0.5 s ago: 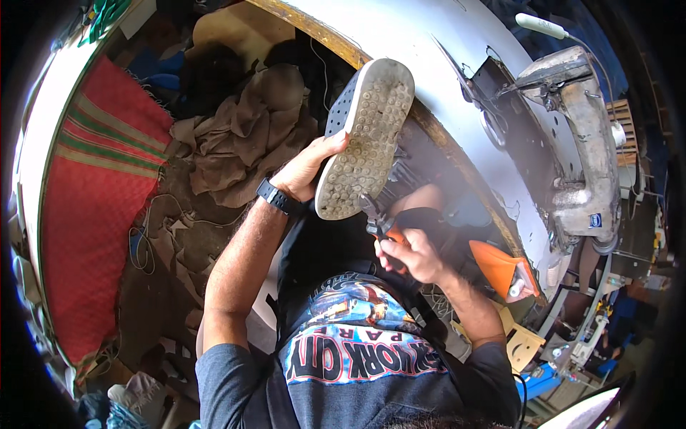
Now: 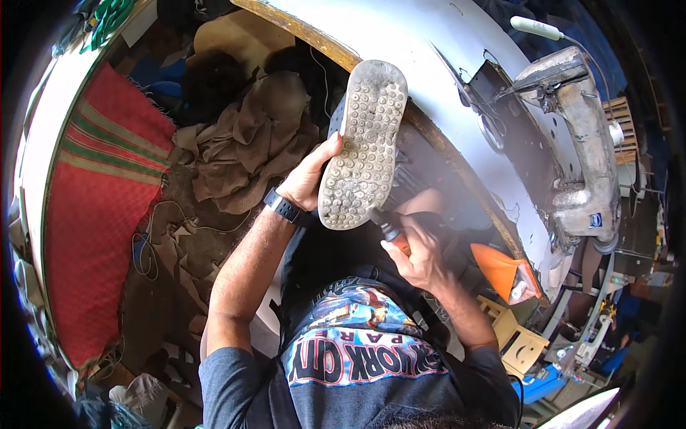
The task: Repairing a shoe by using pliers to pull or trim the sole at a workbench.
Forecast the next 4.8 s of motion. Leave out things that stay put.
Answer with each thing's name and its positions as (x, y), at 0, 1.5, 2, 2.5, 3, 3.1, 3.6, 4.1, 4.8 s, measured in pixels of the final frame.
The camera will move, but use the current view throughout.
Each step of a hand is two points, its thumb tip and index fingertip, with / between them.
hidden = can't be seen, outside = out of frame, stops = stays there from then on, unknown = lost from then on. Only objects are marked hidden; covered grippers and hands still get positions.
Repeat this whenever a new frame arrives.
dark perforated shoe with white sole: (362, 146) (367, 148) (362, 146) (347, 142) (361, 145) (361, 146) (366, 150) (369, 156) (369, 162)
orange-handled pliers: (390, 232) (383, 234) (383, 231) (409, 220) (412, 218) (414, 215) (411, 219) (408, 223) (410, 229)
left hand: (335, 136)/(367, 138) (350, 153)/(364, 146) (340, 146)/(363, 145) (315, 128)/(354, 128) (334, 149)/(360, 140) (334, 151)/(361, 139) (342, 158)/(361, 143) (352, 168)/(365, 154) (337, 146)/(377, 153)
right hand: (387, 245)/(398, 235) (395, 251)/(386, 259) (394, 252)/(381, 255) (408, 239)/(401, 231) (417, 243)/(415, 244) (420, 240)/(416, 242) (419, 244)/(407, 238) (412, 241)/(406, 248) (398, 242)/(407, 219)

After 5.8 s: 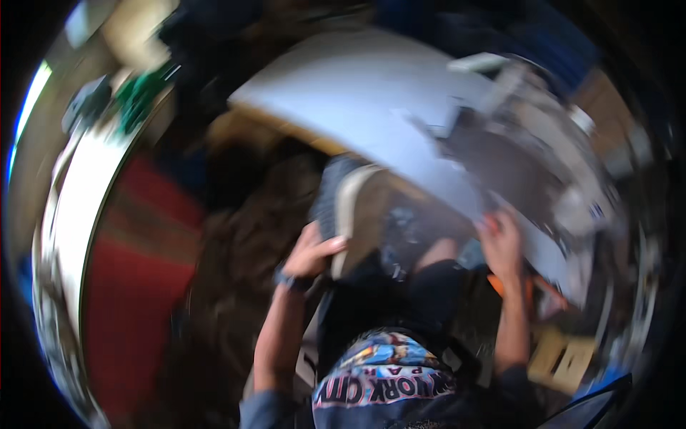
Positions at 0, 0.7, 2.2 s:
dark perforated shoe with white sole: (352, 212) (411, 248) (396, 260)
left hand: (341, 241)/(348, 223) (390, 262)/(394, 238) (82, 234)/(80, 226)
right hand: (479, 226)/(493, 223) (443, 233)/(415, 227) (399, 265)/(402, 254)

